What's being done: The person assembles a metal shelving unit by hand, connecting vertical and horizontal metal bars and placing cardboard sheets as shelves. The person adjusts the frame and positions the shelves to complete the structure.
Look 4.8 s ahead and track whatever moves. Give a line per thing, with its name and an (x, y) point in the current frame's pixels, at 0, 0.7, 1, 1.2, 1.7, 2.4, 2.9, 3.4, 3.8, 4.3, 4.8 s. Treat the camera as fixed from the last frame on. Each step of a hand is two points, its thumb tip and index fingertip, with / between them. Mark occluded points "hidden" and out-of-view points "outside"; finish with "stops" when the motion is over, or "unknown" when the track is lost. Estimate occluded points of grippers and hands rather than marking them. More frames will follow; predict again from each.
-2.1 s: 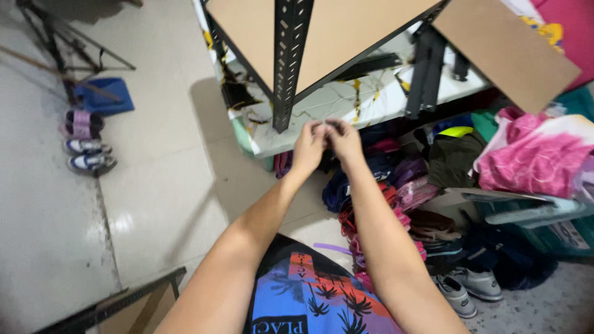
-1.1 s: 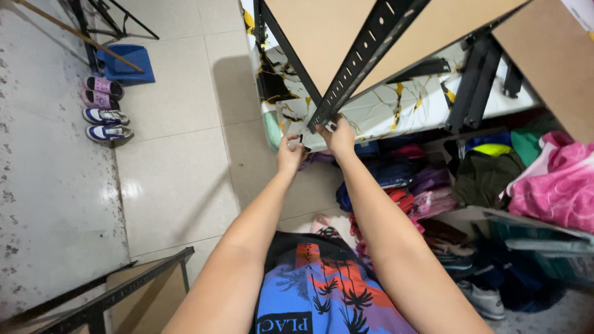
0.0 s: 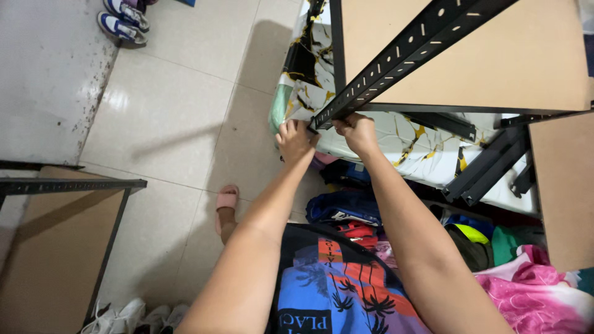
small black plastic foot cap: (312, 131) (314, 129) (315, 128) (313, 126) (308, 121) (310, 123) (309, 123) (312, 125) (315, 119) (312, 122) (316, 123)
left hand: (318, 137)/(304, 123) (323, 134)/(303, 126) (324, 133)/(303, 124) (322, 133)/(304, 108) (315, 134)/(312, 114) (316, 134)/(312, 111) (312, 134)/(311, 114) (314, 134)/(311, 112) (312, 126)/(310, 111) (307, 122)/(309, 115) (312, 124)/(310, 116)
right hand: (334, 122)/(336, 122) (328, 121)/(330, 120) (331, 121)/(331, 119) (331, 122)/(332, 117) (333, 123)/(334, 118) (333, 122)/(337, 119) (331, 125)/(337, 125) (328, 125)/(331, 120) (317, 118)/(320, 116) stops

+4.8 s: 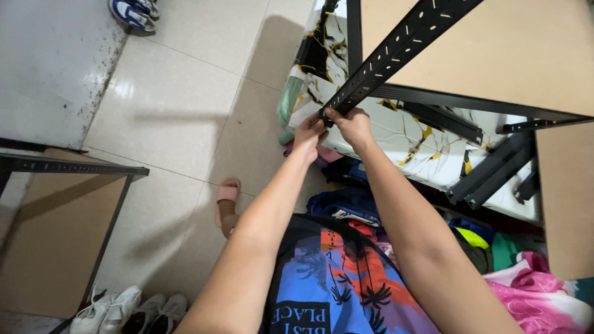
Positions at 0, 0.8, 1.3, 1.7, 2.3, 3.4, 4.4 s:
black metal shelving frame with brown shelf board: (455, 51) (448, 54) (450, 51) (450, 51) (458, 40) (516, 15) (489, 2)
small black plastic foot cap: (326, 120) (317, 118) (315, 118) (314, 119) hidden hidden hidden
left hand: (321, 120)/(320, 112) (316, 129)/(319, 112) (311, 113)/(317, 116) (310, 115)/(312, 120) (323, 120)/(323, 99) (365, 29)/outside (371, 37)/(362, 31)
right hand: (327, 111)/(329, 112) (318, 116)/(324, 117) (320, 115)/(325, 119) (318, 121)/(323, 119) (318, 113)/(323, 111) (408, 65)/(395, 63) (416, 55)/(449, 50)

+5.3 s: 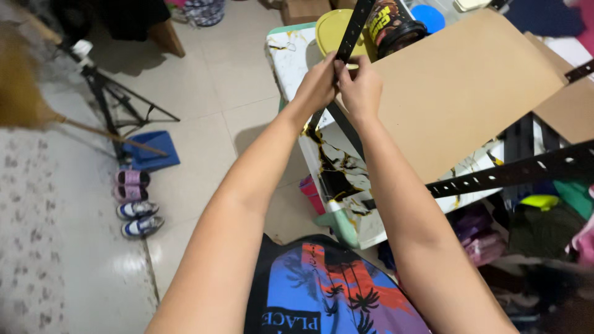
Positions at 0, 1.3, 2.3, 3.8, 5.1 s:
black metal shelving frame with brown shelf board: (445, 97) (445, 91) (441, 73) stops
left hand: (342, 73)/(341, 54) (339, 77)/(333, 53) (457, 238)/(452, 207) (458, 103)/(451, 86) (440, 158)/(433, 151)
right hand: (340, 62)/(347, 68) (340, 70)/(351, 64) (464, 237)/(467, 224) (467, 103)/(472, 89) (473, 168)/(473, 158)

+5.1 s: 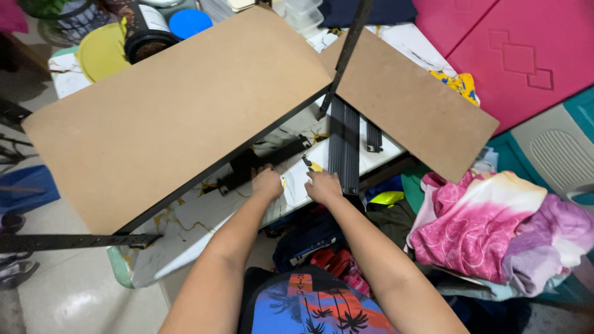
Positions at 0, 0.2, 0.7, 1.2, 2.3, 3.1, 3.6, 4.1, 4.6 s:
short black ribbed metal beam: (265, 164) (271, 172) (316, 131) outside (269, 106) (258, 115) (258, 115) (258, 115) (284, 113)
long black ribbed metal beam: (336, 148) (336, 148) (336, 148) (336, 148) (336, 148) (336, 148) (360, 153) (355, 158) (374, 141)
left hand: (278, 181)/(275, 175) (287, 179)/(280, 173) (314, 150)/(320, 141) outside (304, 83)/(305, 70) (352, 178)/(347, 176) (350, 188)/(344, 183) (359, 158)/(358, 154) (266, 99)/(266, 82)
right hand: (307, 185)/(309, 173) (298, 178)/(301, 166) (320, 125)/(329, 120) outside (312, 96)/(310, 87) (376, 179)/(372, 176) (362, 182)/(367, 177) (363, 152)/(363, 150) (295, 99)/(302, 86)

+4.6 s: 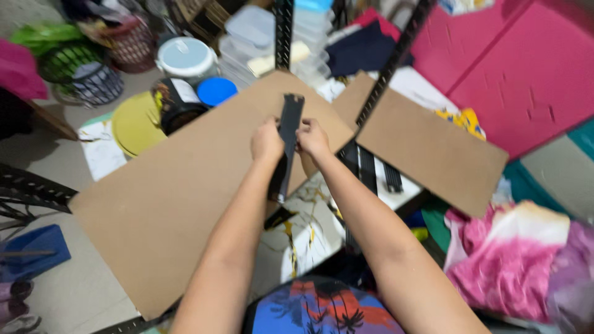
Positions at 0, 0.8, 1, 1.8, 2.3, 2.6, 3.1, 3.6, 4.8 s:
black metal shelving frame with brown shelf board: (209, 186) (209, 186) (209, 186) (209, 186) (209, 186) (209, 186) (209, 186) (209, 186) (296, 116)
short black ribbed metal beam: (286, 147) outside outside outside outside outside outside outside outside
left hand: (275, 133)/(275, 119) outside outside outside outside outside outside outside outside
right hand: (299, 133)/(303, 122) outside outside outside outside outside outside outside outside

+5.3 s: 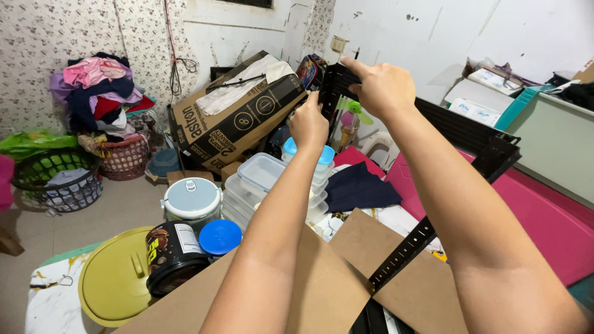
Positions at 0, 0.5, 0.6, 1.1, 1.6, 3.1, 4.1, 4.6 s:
black metal shelving frame with brown shelf board: (265, 288) (260, 296) (257, 296) (245, 308) (271, 314) (272, 294) (242, 311) (242, 311)
short black ribbed metal beam: (422, 113) (421, 123) (421, 124) (416, 119) (434, 99) (447, 111) hidden hidden
long black ribbed metal beam: outside outside outside outside outside outside outside (441, 318)
left hand: (319, 106)/(319, 94) (319, 108)/(319, 98) (320, 108)/(319, 97) (421, 128)/(448, 98) (518, 121)/(521, 121) (530, 134)/(531, 126) (508, 223)/(494, 204) outside/(444, 330)
right hand: (349, 90)/(343, 63) (351, 103)/(342, 72) (351, 103)/(343, 70) (452, 134)/(459, 108) outside/(582, 133) (580, 136)/(540, 132) (524, 216)/(522, 204) (441, 324)/(437, 310)

